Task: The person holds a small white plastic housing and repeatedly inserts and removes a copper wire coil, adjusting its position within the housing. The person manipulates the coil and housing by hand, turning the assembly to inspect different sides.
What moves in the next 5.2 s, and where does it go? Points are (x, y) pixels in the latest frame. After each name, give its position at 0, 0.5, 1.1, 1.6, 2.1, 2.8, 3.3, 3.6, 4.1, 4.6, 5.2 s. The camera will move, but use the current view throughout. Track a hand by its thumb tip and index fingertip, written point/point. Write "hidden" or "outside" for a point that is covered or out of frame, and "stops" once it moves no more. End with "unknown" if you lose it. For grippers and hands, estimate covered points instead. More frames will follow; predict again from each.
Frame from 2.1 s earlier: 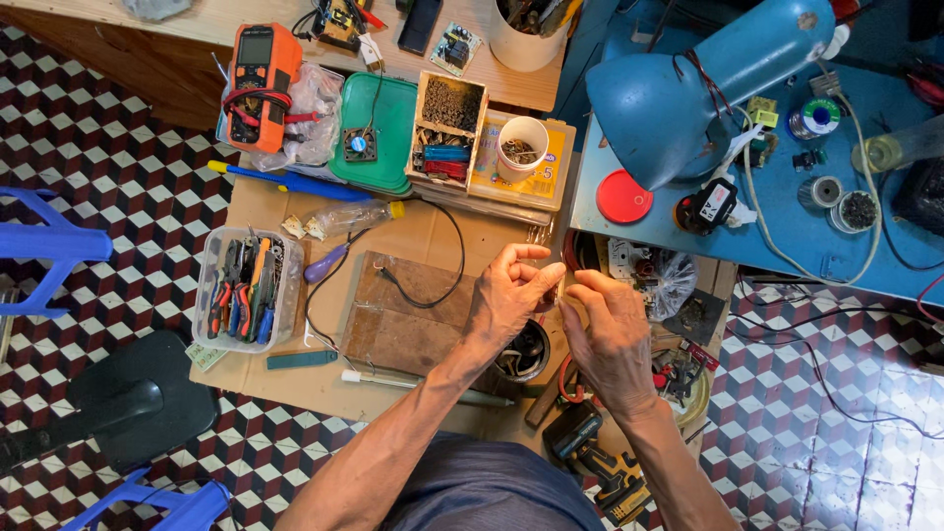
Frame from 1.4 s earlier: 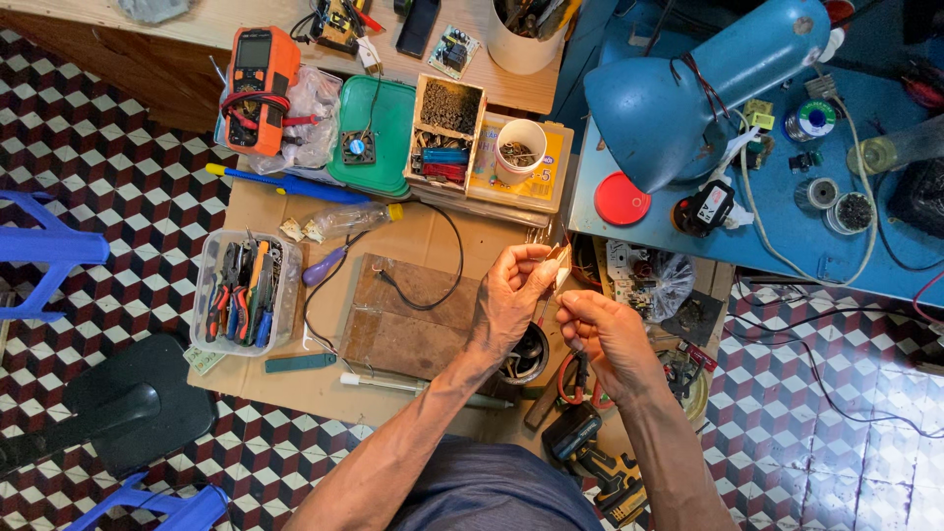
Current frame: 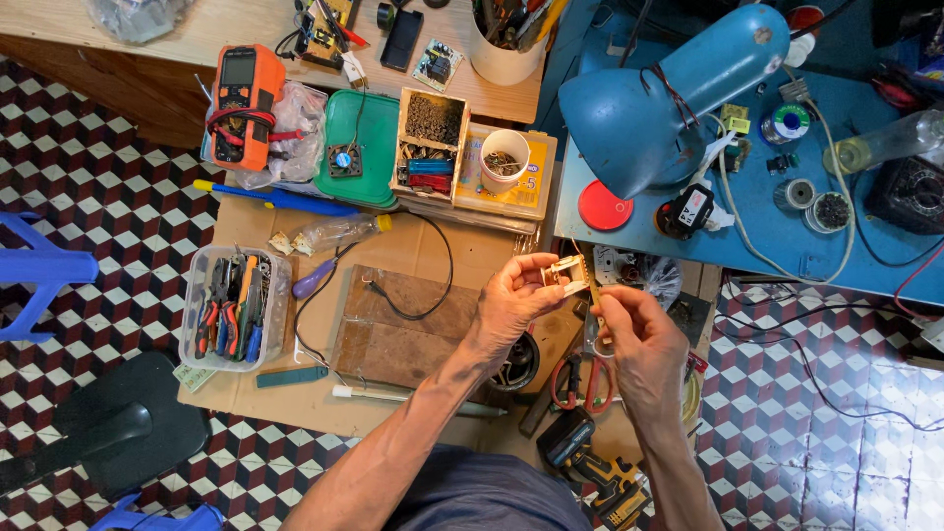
small white plastic housing with copper coil: (566, 276) (562, 261) (555, 269) (552, 269) (561, 275) (565, 286) (553, 284) (549, 286) (552, 292) (556, 296) (566, 291)
left hand: (558, 288)/(554, 258) (551, 285)/(543, 253) (556, 286)/(552, 254) (554, 281)/(548, 250) (557, 282)/(561, 255) (548, 279)/(554, 263) (548, 282)/(554, 266) (543, 282)/(557, 265) (550, 280)/(560, 268) stops
right hand: (609, 300)/(602, 291) (564, 284)/(566, 272) (569, 280)/(568, 269) (563, 284)/(568, 269) (569, 284)/(573, 269) (619, 271)/(618, 260) (556, 289)/(557, 278) (556, 287)/(563, 273) (560, 296)/(562, 276) (562, 293)/(568, 290) (583, 292)/(582, 288)

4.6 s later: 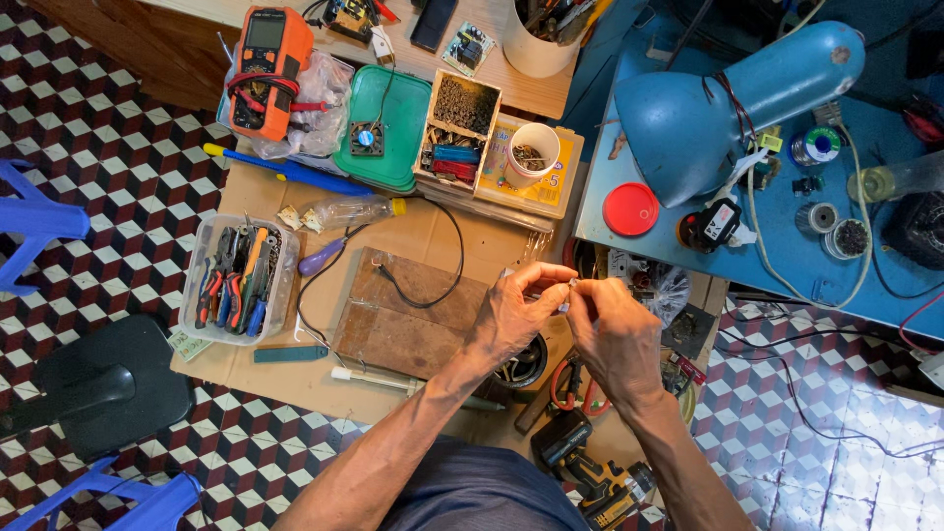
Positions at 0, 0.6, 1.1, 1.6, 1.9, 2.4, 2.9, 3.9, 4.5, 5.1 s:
right hand: (574, 294)/(580, 291) (593, 295)/(591, 291) (577, 300)/(584, 291) (582, 304)/(583, 304) (584, 291)/(576, 299) (576, 302)/(582, 291) (576, 297)/(567, 298) (571, 304)/(581, 293) (572, 305)/(568, 318) (569, 304)/(577, 294)

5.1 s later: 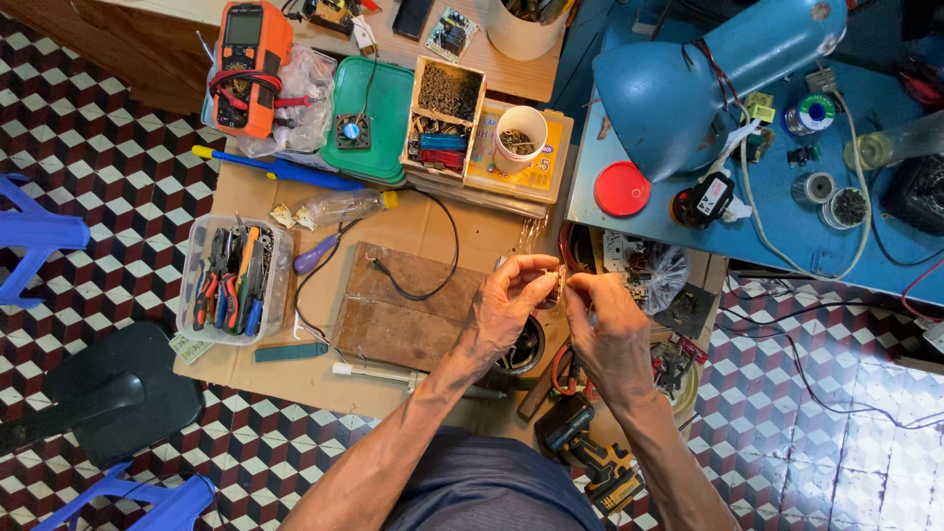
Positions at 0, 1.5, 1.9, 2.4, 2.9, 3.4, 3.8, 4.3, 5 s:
small white plastic housing with copper coil: (558, 286) (565, 274) (554, 276) (557, 288) (554, 289) (531, 301) (524, 305) (527, 299) (532, 294)
left hand: (547, 278)/(555, 265) (546, 281)/(540, 260) (524, 283)/(526, 261) (524, 298)/(532, 268) (545, 279)/(553, 259) (537, 268)/(541, 270) (533, 270)/(534, 272) (526, 261)/(533, 269) (504, 285)/(520, 284)
right hand: (566, 291)/(574, 280) (558, 301)/(562, 297) (587, 322)/(578, 318) (566, 308)/(576, 275) (560, 305)/(567, 277) (545, 306)/(545, 280) (539, 308)/(537, 284) (546, 304)/(537, 284) (549, 300)/(545, 273)

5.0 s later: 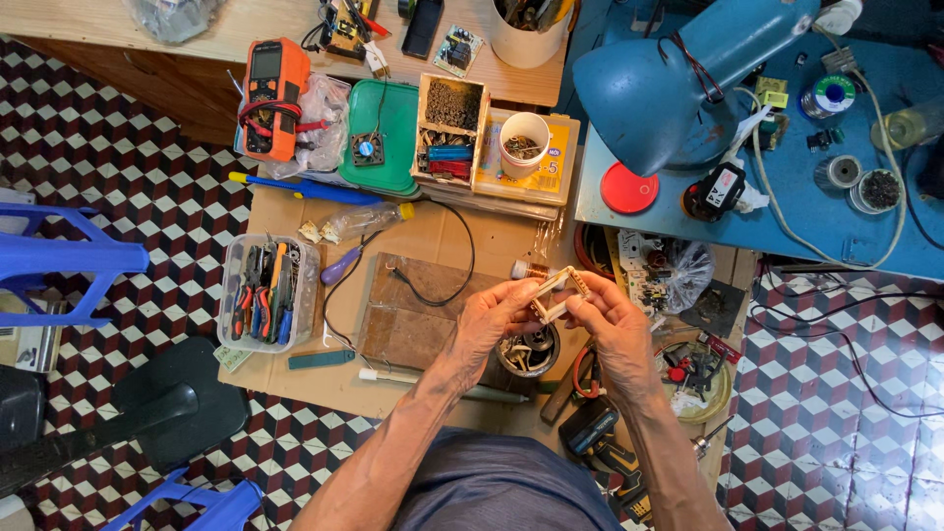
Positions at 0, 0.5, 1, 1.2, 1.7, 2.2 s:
small white plastic housing with copper coil: (558, 295) (575, 274) (592, 248) (598, 235) (598, 227) (591, 234)
left hand: (527, 287)/(546, 286) (548, 299)/(544, 280) (575, 258)/(579, 247) (579, 249)/(583, 246) (582, 236)/(584, 232) (540, 225)/(541, 216)
right hand: (574, 300)/(571, 274) (571, 293)/(587, 261) (583, 269)/(600, 238) (589, 257)/(608, 225) (592, 247)/(611, 222) (603, 248)/(608, 226)

